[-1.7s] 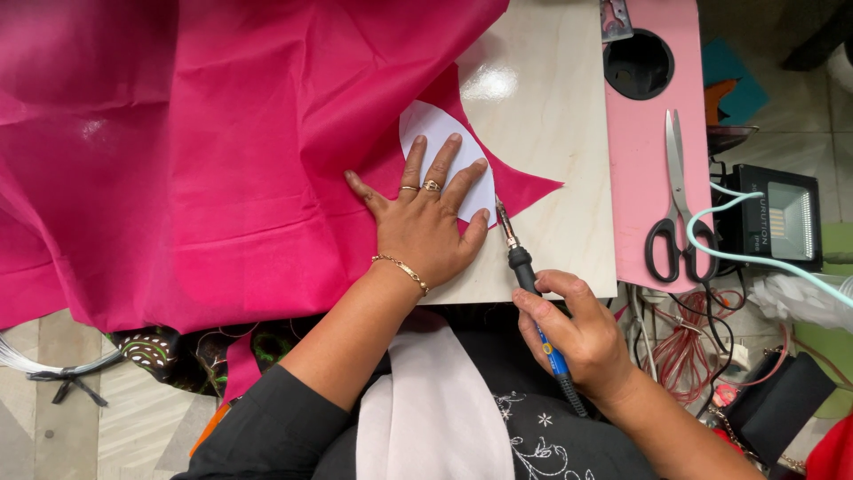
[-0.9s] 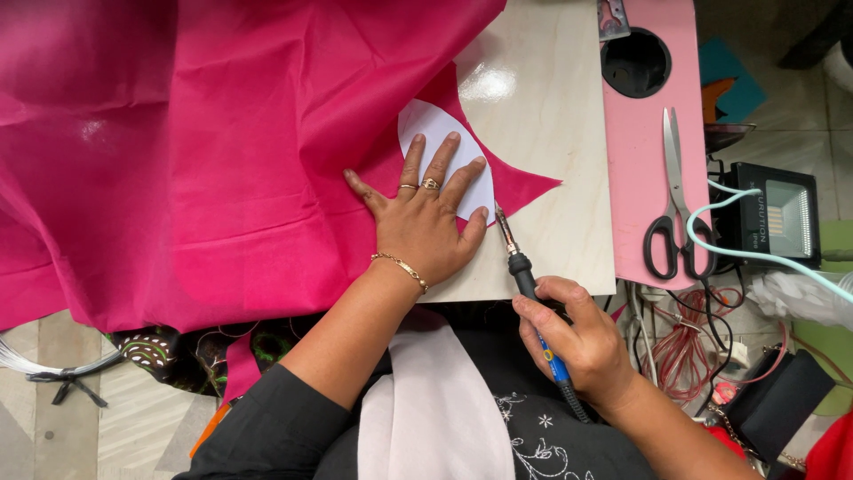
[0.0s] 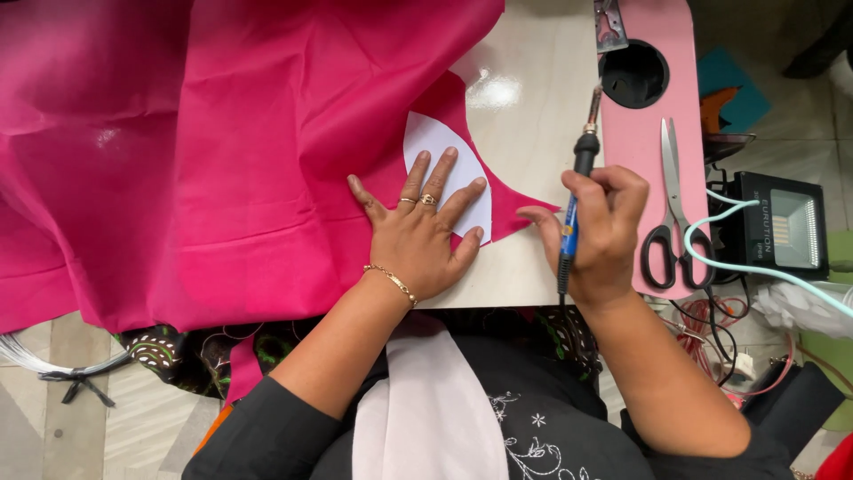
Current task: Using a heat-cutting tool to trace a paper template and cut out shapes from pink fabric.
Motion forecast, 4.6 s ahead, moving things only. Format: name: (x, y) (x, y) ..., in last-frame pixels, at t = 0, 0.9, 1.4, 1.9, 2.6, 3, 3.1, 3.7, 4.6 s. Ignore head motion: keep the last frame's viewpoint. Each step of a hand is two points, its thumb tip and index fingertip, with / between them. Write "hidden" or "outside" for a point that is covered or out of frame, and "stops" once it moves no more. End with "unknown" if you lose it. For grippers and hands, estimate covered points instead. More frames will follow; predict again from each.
blue and black soldering iron: (578, 189) (576, 265) (555, 260) (548, 242) (543, 236) (543, 239) (544, 241) (552, 256) (554, 276)
white petal-shaped paper template: (449, 175) (456, 206) stops
left hand: (480, 231)/(480, 182) (472, 245)/(480, 208) (478, 241)/(464, 173) (477, 239)/(463, 169) unknown
right hand: (519, 208)/(568, 178) (559, 263)/(562, 255) (540, 257)/(542, 252) (534, 238)/(536, 230) (530, 236)/(527, 226) (530, 240)/(529, 229) (532, 243)/(529, 232) (537, 257)/(536, 247) (538, 273)/(539, 262)

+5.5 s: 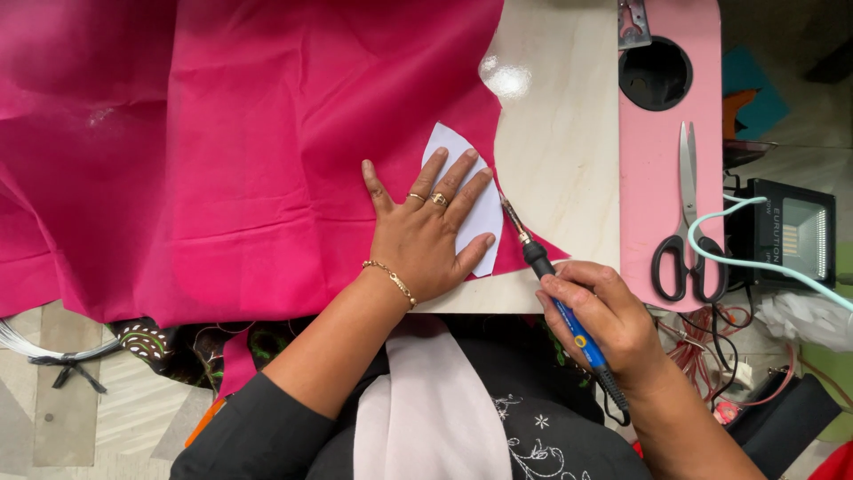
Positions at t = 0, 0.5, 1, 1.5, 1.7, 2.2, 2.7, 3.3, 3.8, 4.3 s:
blue and black soldering iron: (558, 297) (560, 297) (560, 311) (560, 319) (561, 323) (601, 239) (611, 192) (600, 170) (570, 145) (585, 182)
white petal-shaped paper template: (464, 197) (464, 190) (464, 190) (463, 188) (463, 187) (466, 193) (467, 204) (462, 211) (462, 213) (462, 225)
left hand: (489, 237)/(488, 172) (488, 230)/(488, 164) (487, 227)/(486, 163) (495, 223)/(484, 158) (494, 222)/(483, 158) (494, 233)/(491, 165) (486, 246)/(495, 181) (475, 257)/(490, 195) (474, 259)/(490, 198) (477, 274)/(489, 213)
right hand: (540, 287)/(543, 281) (542, 286)/(542, 281) (542, 297)/(545, 291) (546, 312)/(550, 299) (546, 314)/(552, 302) (548, 242)/(589, 219) (559, 205)/(606, 177) (534, 192)/(593, 149) (510, 182)/(560, 131) (533, 203)/(572, 167)

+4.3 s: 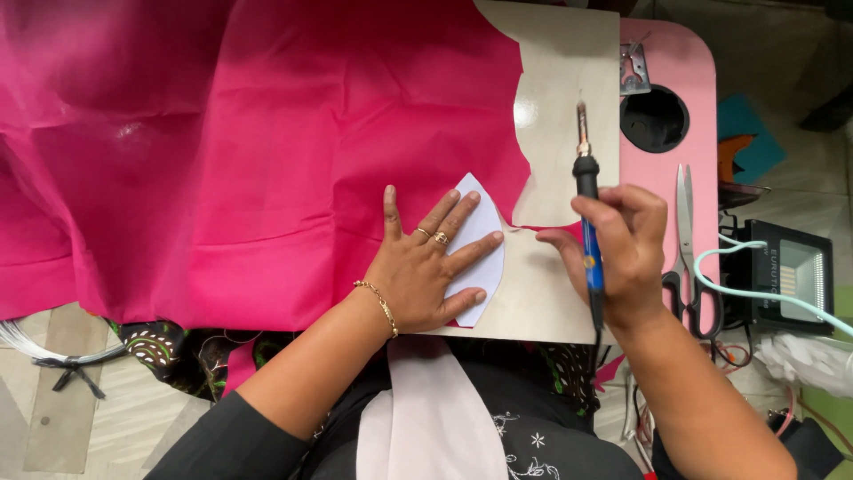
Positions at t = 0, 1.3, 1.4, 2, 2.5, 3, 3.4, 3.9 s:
blue and black soldering iron: (589, 213) (555, 247) (555, 248) (558, 256) (569, 272) (576, 286) (601, 299) (540, 164)
left hand: (483, 296)/(497, 237) (481, 252)/(480, 202) (480, 252)/(480, 202) unknown
right hand: (540, 230)/(577, 198) (543, 254)/(539, 247) (542, 251)/(537, 244) (549, 262)/(544, 255) (559, 278)/(552, 267) (561, 290)/(558, 281) (581, 294)/(586, 286) (501, 182)/(531, 156)

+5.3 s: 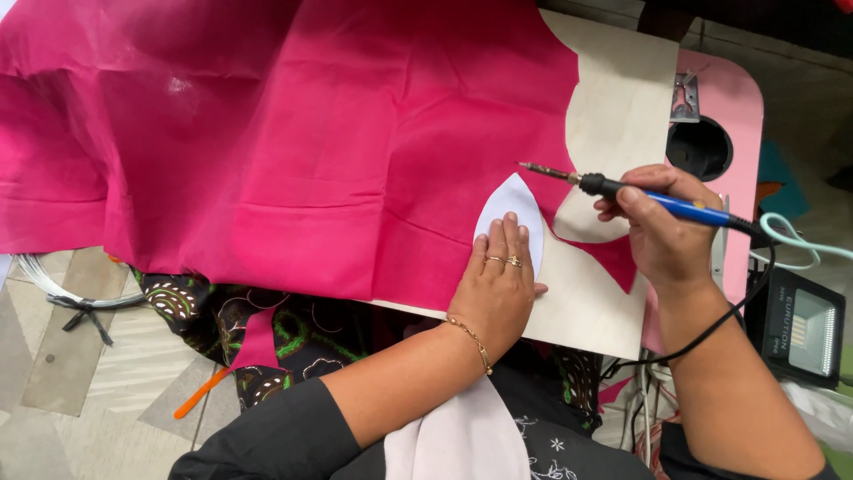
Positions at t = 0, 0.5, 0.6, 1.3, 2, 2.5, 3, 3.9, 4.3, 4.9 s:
blue and black soldering iron: (640, 197) (642, 167) (634, 207) (674, 313) (559, 324) (513, 277) (504, 272) stops
white petal-shaped paper template: (512, 233) (514, 244) (514, 247) (524, 206) (528, 194) stops
pink fabric sheet: (307, 155) (301, 147) (303, 146) (313, 136) (303, 140) (297, 130) stops
left hand: (543, 284)/(522, 228) (513, 263)/(525, 227) (494, 274)/(523, 233) (511, 227)/(523, 188) (500, 170)/(523, 168) (490, 164)/(517, 161) (488, 158)/(511, 162) (487, 159)/(510, 165) (487, 159)/(512, 165) (491, 155)/(519, 163)
right hand: (622, 193)/(624, 186) (620, 146)/(640, 150) (605, 185)/(627, 183) (644, 297)/(669, 299) (549, 310)/(553, 302) (509, 261)/(506, 254) (494, 253)/(496, 250) (493, 250)/(497, 248) stops

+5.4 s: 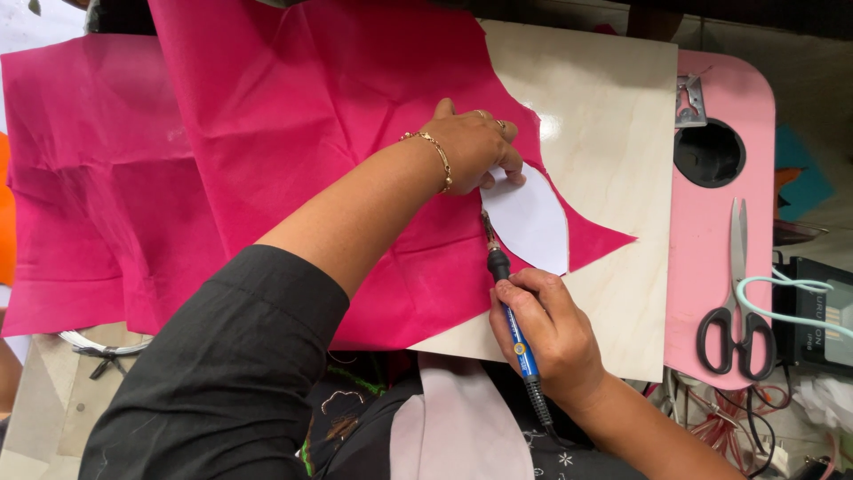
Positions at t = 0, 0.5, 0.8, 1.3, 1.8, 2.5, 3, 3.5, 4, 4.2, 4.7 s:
blue and black soldering iron: (513, 313) (518, 319) (524, 321) (533, 326) (542, 331) (557, 334) (563, 338) (570, 344) (577, 347) (577, 347) (587, 351)
left hand: (484, 180)/(514, 183) (488, 198)/(514, 183) (487, 198)/(513, 183) (488, 199)/(513, 182) (488, 203)/(514, 183) (491, 213)/(511, 184) (492, 217)/(514, 180) (495, 224)/(512, 178) stops
right hand: (499, 290)/(505, 286) (503, 294)/(511, 292) (510, 297)/(517, 293) (518, 303)/(523, 298) (523, 306)/(530, 301) (534, 315)/(541, 308) (542, 318)/(548, 311) (547, 322)/(553, 315) (551, 324)/(560, 320) (552, 325)/(561, 321) (561, 330)/(568, 324)

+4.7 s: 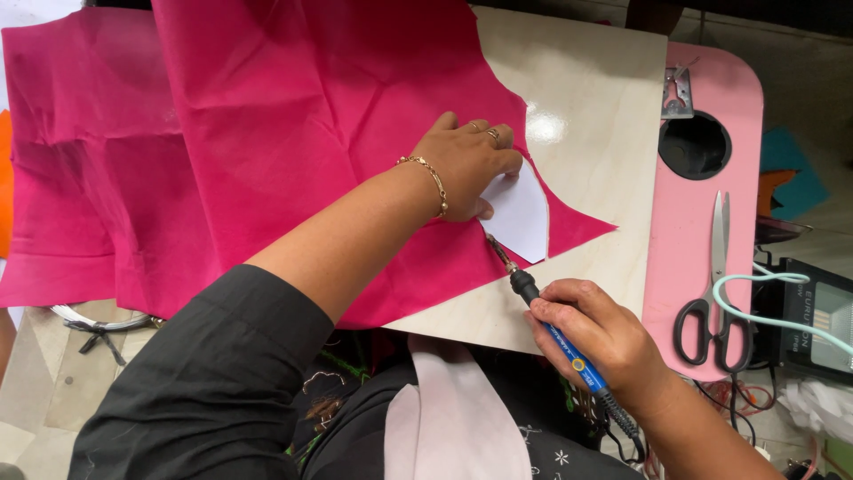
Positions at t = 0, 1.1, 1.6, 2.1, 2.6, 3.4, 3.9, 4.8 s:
blue and black soldering iron: (558, 333) (576, 338) (584, 338) (590, 338) (595, 341) (603, 343) (606, 347) (610, 350)
left hand: (486, 215)/(509, 176) (489, 219)/(505, 189) (488, 220)/(503, 188) (494, 227)/(504, 189) (499, 232)/(503, 189) (506, 236)/(507, 189) (504, 237)/(509, 188) (511, 245)/(516, 187)
right hand: (536, 313)/(541, 306) (553, 320)/(559, 313) (561, 321)/(566, 313) (566, 325)/(570, 314) (569, 327)/(575, 316) (574, 333)/(581, 323) (580, 335)/(589, 328) (584, 341)/(590, 332)

